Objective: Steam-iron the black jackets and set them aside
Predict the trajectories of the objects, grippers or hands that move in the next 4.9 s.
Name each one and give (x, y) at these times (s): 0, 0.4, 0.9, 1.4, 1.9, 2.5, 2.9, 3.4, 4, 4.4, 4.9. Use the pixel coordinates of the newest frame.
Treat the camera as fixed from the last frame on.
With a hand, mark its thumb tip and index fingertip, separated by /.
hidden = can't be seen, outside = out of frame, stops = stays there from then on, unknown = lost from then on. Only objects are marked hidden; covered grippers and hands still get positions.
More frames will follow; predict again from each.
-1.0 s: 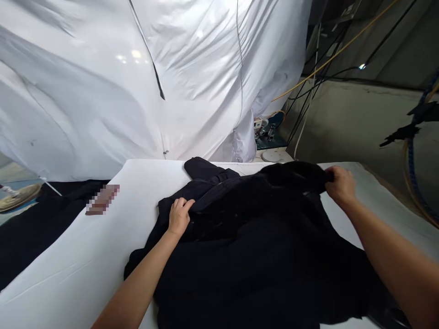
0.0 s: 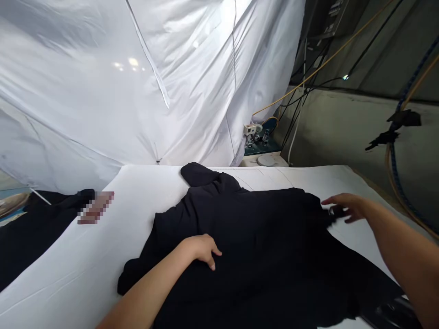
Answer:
black zip jacket: (250, 260) (241, 251) (239, 244) (237, 241) (243, 245) (239, 239) (233, 237) (234, 236) (228, 247) (230, 246) (222, 261)
left hand: (216, 249)/(224, 243) (208, 217)/(201, 203) (214, 213)/(210, 199) (211, 200)/(213, 192) (217, 199)/(214, 178) (211, 202)/(212, 191) (173, 209)/(167, 202) unknown
right hand: (324, 192)/(324, 198) (292, 196)/(294, 182) (259, 199)/(267, 187) (260, 192)/(269, 184) (277, 207)/(271, 189) (250, 193)/(251, 185) (219, 204)/(225, 190) (237, 229)/(228, 209) (241, 257)/(250, 236) (236, 274)/(244, 248) (260, 277)/(256, 259)

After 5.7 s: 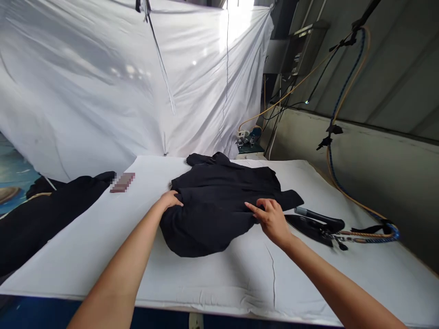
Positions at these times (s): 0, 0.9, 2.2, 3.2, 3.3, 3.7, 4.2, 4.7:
black zip jacket: (226, 201) (230, 206) (218, 208) (224, 207) (225, 210) (221, 211) (217, 208) (220, 213)
left hand: (184, 205)/(181, 193) (203, 225)/(206, 219) (189, 197)/(184, 185) (180, 190)/(182, 186) (198, 207)/(197, 201) (185, 197)/(188, 196) (180, 196)/(183, 193) unknown
right hand: (257, 212)/(247, 204) (287, 221)/(291, 223) (243, 210)/(252, 205) (270, 191)/(272, 185) (257, 205)/(262, 200) (254, 210)/(256, 205) (259, 199)/(263, 195) (262, 200)/(266, 200)

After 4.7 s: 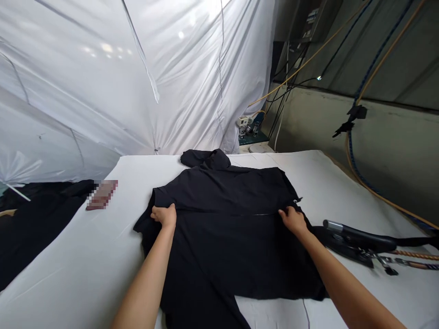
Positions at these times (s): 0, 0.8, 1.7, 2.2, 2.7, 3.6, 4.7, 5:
black zip jacket: (226, 224) (227, 227) (234, 222) (234, 222) (233, 225) (227, 230) (218, 230) (224, 225)
right hand: (277, 207)/(281, 206) (279, 210)/(286, 204) (294, 198)/(296, 198) (307, 181)/(306, 182) unknown

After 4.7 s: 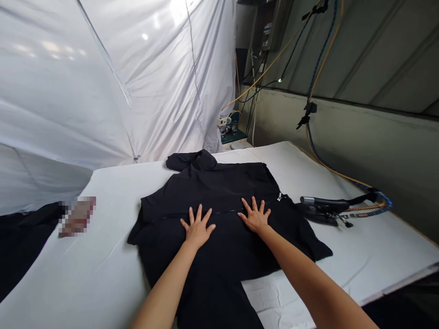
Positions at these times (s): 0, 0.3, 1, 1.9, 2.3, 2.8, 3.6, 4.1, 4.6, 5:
black zip jacket: (216, 224) (219, 218) (225, 219) stops
steam iron with hose: (321, 210) (321, 210) (321, 210) (321, 210) (330, 221) (312, 211) (287, 197) (248, 190) (266, 176) (243, 168)
left hand: (207, 223)/(206, 209) (218, 229)/(211, 214) (244, 228)/(229, 211) (246, 229)/(231, 211) (244, 232)/(229, 211) (226, 220)/(216, 208) (187, 222)/(185, 211) (180, 201)/(178, 193) (180, 203)/(174, 195) (174, 202)/(170, 193)
right hand: (240, 213)/(245, 199) (265, 226)/(269, 212) (283, 229)/(284, 220) (291, 210)/(289, 193) (313, 211)/(312, 205) unknown

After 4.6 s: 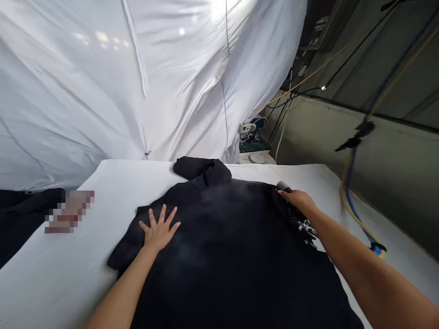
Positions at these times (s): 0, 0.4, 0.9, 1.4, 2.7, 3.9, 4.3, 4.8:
black zip jacket: (226, 260) (226, 260) (212, 247) (199, 239) (208, 269) (218, 264) stops
steam iron with hose: (294, 212) (261, 194) (198, 203) (132, 199) outside outside outside outside
left hand: (178, 222)/(175, 208) (172, 218)/(170, 206) (143, 213)/(140, 211) (130, 223)/(129, 222) (112, 253)/(115, 259) (195, 285)/(183, 261) (182, 317)/(169, 288) (168, 310)/(166, 282)
right hand: (278, 190)/(288, 198) (250, 180)/(262, 185) (201, 195)/(214, 193) (150, 190)/(167, 187) (146, 277)/(170, 255) outside/(336, 324) outside outside

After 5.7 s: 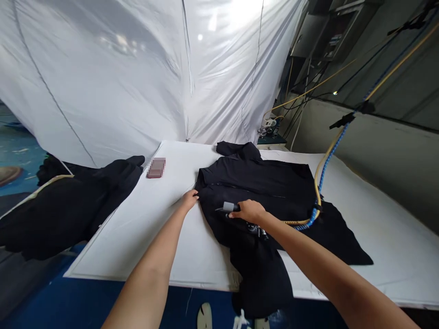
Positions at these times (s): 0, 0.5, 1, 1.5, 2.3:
black zip jacket: (264, 201) (260, 203) (253, 205) stops
steam iron with hose: (241, 220) (229, 204) (304, 206) (266, 197) (339, 221)
left hand: (198, 197)/(200, 193) (190, 192)/(195, 189) (215, 190)/(218, 186) (210, 182)/(212, 182) (225, 197)/(218, 192)
right hand: (229, 215)/(238, 211) (215, 198)/(226, 198) (291, 193)/(301, 197) (255, 188)/(261, 190) (325, 203)/(335, 211)

